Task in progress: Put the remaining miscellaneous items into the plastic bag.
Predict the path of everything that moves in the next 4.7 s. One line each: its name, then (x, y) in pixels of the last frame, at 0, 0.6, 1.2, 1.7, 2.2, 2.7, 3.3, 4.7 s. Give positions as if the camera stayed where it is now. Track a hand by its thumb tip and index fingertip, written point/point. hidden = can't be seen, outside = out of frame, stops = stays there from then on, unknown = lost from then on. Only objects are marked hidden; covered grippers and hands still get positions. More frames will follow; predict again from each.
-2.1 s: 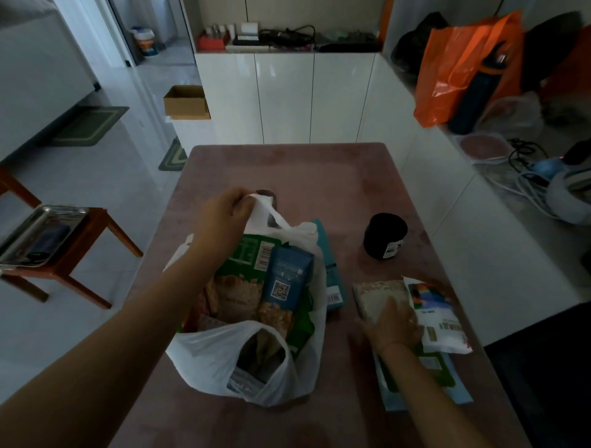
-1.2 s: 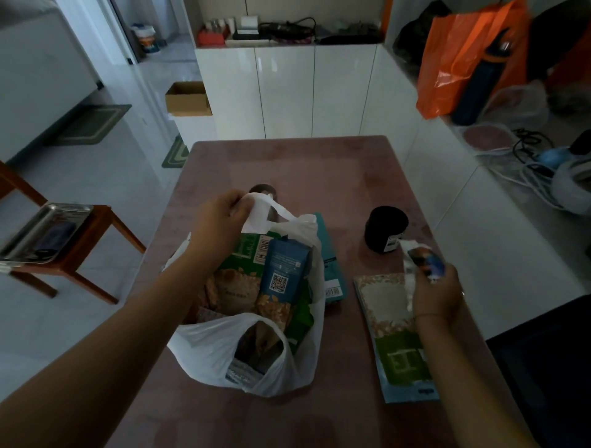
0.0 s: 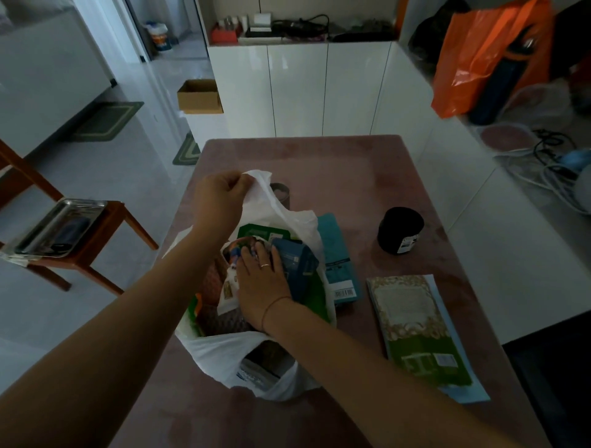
white plastic bag: (249, 319) (257, 308) (259, 307) (248, 306) (247, 303) (250, 301) (244, 360) (248, 303)
small white salt packet: (235, 275) (258, 279) stops
green and beige grain packet: (416, 330) (409, 329) (394, 228) (241, 272) (223, 287) stops
teal pouch: (337, 260) (337, 260) (337, 260) (337, 260) (337, 260) (337, 253) (262, 265) (253, 243)
left hand: (249, 174)/(254, 189) (251, 174)/(254, 195) (257, 170)/(264, 184) (248, 165)/(255, 171) (248, 169)/(254, 180) (250, 163)/(260, 173) (249, 158)/(256, 173) (249, 165)/(253, 179)
right hand: (237, 278)/(238, 248) (392, 319)/(440, 302) (388, 227)/(407, 219) (250, 267)/(262, 252) (306, 228)/(305, 218) (341, 264)/(344, 263) (272, 294)/(270, 280) (328, 190)/(316, 189)

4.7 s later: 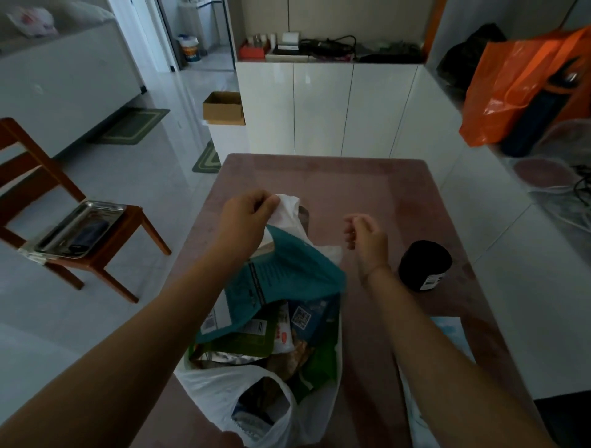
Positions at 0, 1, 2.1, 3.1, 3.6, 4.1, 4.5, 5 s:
white plastic bag: (263, 346) (265, 347) (260, 374) (248, 362) (299, 362) (284, 375) (290, 356) (303, 351)
beige mug: (303, 218) (336, 196) (268, 231) (343, 254) stops
left hand: (274, 194)/(276, 209) (271, 202)/(276, 220) (316, 316)/(303, 260) (200, 305)/(205, 313) (197, 192)/(199, 223) (140, 234)/(162, 222) (194, 235)/(204, 235) (203, 238)/(208, 215)
right hand: (352, 222)/(340, 220) (337, 207)/(341, 206) (262, 248)/(273, 220) (304, 208)/(306, 217) (420, 215)/(414, 210) (441, 209)/(430, 211) (382, 249)/(373, 250) (406, 237)/(387, 252)

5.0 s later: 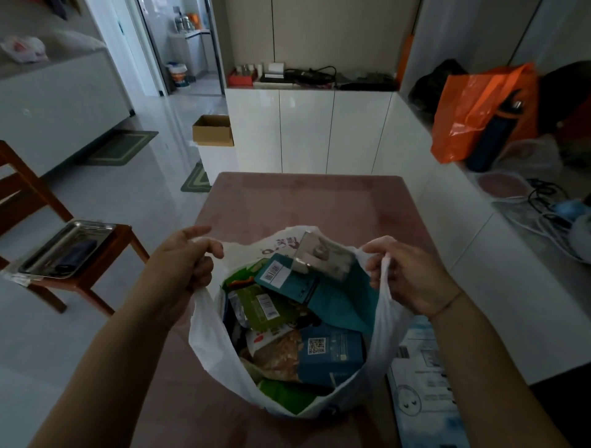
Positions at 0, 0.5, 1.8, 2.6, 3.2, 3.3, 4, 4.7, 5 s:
white plastic bag: (297, 331) (304, 318) (297, 343) (298, 329) (312, 317) (312, 316) (301, 332) (293, 341) (297, 346)
light blue mask packet: (425, 388) (421, 380) (356, 173) (289, 317) (293, 328) stops
black roll with white label: (402, 273) (402, 273) (402, 273) (402, 273) (403, 266) (400, 266) (278, 283) (285, 280) (304, 276)
left hand: (208, 242)/(211, 222) (217, 229)/(222, 212) (216, 236)/(222, 219) (222, 235)/(230, 217) (227, 231)/(235, 217) (224, 231)/(233, 219) (229, 231)/(230, 227) (238, 237)/(234, 225) (314, 307)/(306, 255)
right hand: (382, 238)/(366, 251) (398, 354)/(442, 331) (355, 146)/(379, 116) (258, 328)/(248, 286) (383, 272)/(408, 243) (386, 269)/(407, 245) (272, 286)/(287, 243) (305, 257)/(325, 226) (301, 304)/(324, 251)

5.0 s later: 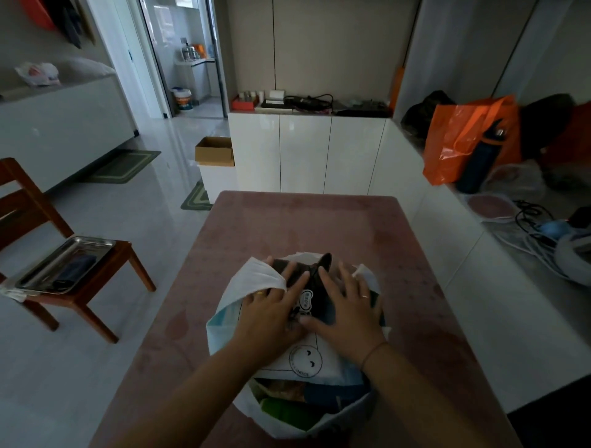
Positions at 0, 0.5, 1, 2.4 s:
white plastic bag: (295, 356) (291, 352) (313, 327) (302, 351)
black roll with white label: (303, 288) (298, 285) (300, 265) (290, 290)
left hand: (312, 318)/(304, 268) (310, 311)/(297, 274) (336, 307)/(344, 265) (292, 335)/(301, 278)
right hand: (300, 315)/(321, 264) (352, 303)/(339, 289) (366, 240)/(364, 216) (307, 322)/(307, 268)

